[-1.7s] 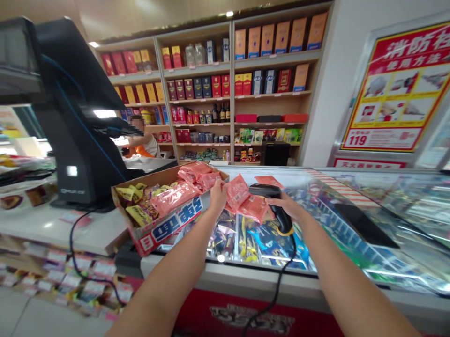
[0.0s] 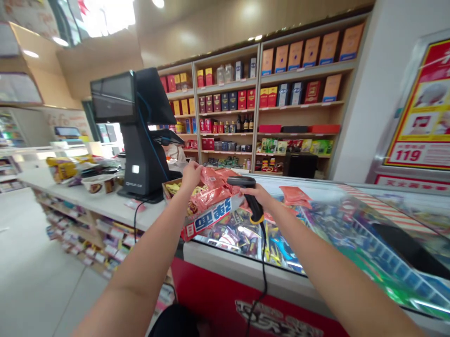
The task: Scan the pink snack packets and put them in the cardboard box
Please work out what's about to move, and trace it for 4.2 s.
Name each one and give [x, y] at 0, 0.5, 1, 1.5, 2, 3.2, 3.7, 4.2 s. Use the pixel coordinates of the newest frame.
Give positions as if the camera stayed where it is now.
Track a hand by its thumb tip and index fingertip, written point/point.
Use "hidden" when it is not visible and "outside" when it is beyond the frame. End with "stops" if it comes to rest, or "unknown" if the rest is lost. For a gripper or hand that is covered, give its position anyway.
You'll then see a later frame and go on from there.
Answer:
black barcode scanner: [248, 191] [264, 193] [292, 197] [294, 204] [296, 206] [293, 208] [269, 185] [256, 187]
pink snack packet: [210, 180] [210, 187] [211, 194] stops
pink snack packet: hidden [252, 205] [252, 205] [266, 205] [264, 202] [259, 193] [238, 172] [210, 182]
left hand: [201, 167]/[200, 169] [222, 172]/[224, 171] [261, 204]/[252, 204] [264, 211]/[253, 209] [261, 203]/[255, 202] [246, 190]/[247, 191] [226, 165]/[227, 167] [203, 162]/[202, 159]
right hand: [240, 190]/[240, 191] [256, 191]/[256, 196] [284, 195]/[285, 198] [286, 201]/[286, 203] [288, 203]/[287, 204] [287, 211]/[286, 210] [262, 186]/[262, 188] [248, 187]/[249, 189]

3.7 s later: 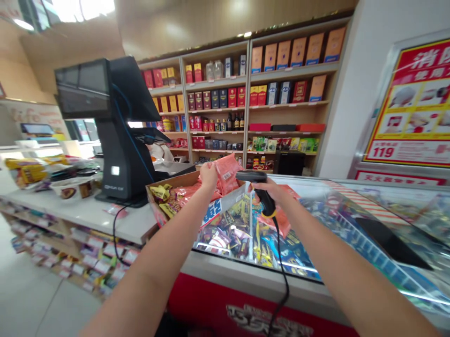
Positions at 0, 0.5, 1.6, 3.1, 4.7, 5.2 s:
black barcode scanner: [259, 185] [245, 188] [298, 204] [263, 187] [306, 192] [300, 195]
pink snack packet: [227, 172] [199, 183] [192, 183] [192, 183] hidden hidden
pink snack packet: [280, 221] [280, 221] [261, 202] [225, 177] [192, 184] [192, 184]
pink snack packet: [289, 191] [289, 191] [289, 191] [289, 191] [286, 188] [269, 195]
left hand: [215, 165]/[216, 167] [191, 163]/[189, 159] [247, 192]/[246, 194] [210, 168]/[211, 169] [285, 197]/[279, 198] [253, 193]/[250, 193]
right hand: [252, 187]/[251, 189] [238, 188]/[238, 189] [291, 202]/[286, 201] [256, 188]/[255, 191] [297, 191]/[299, 198] [292, 194]/[290, 199]

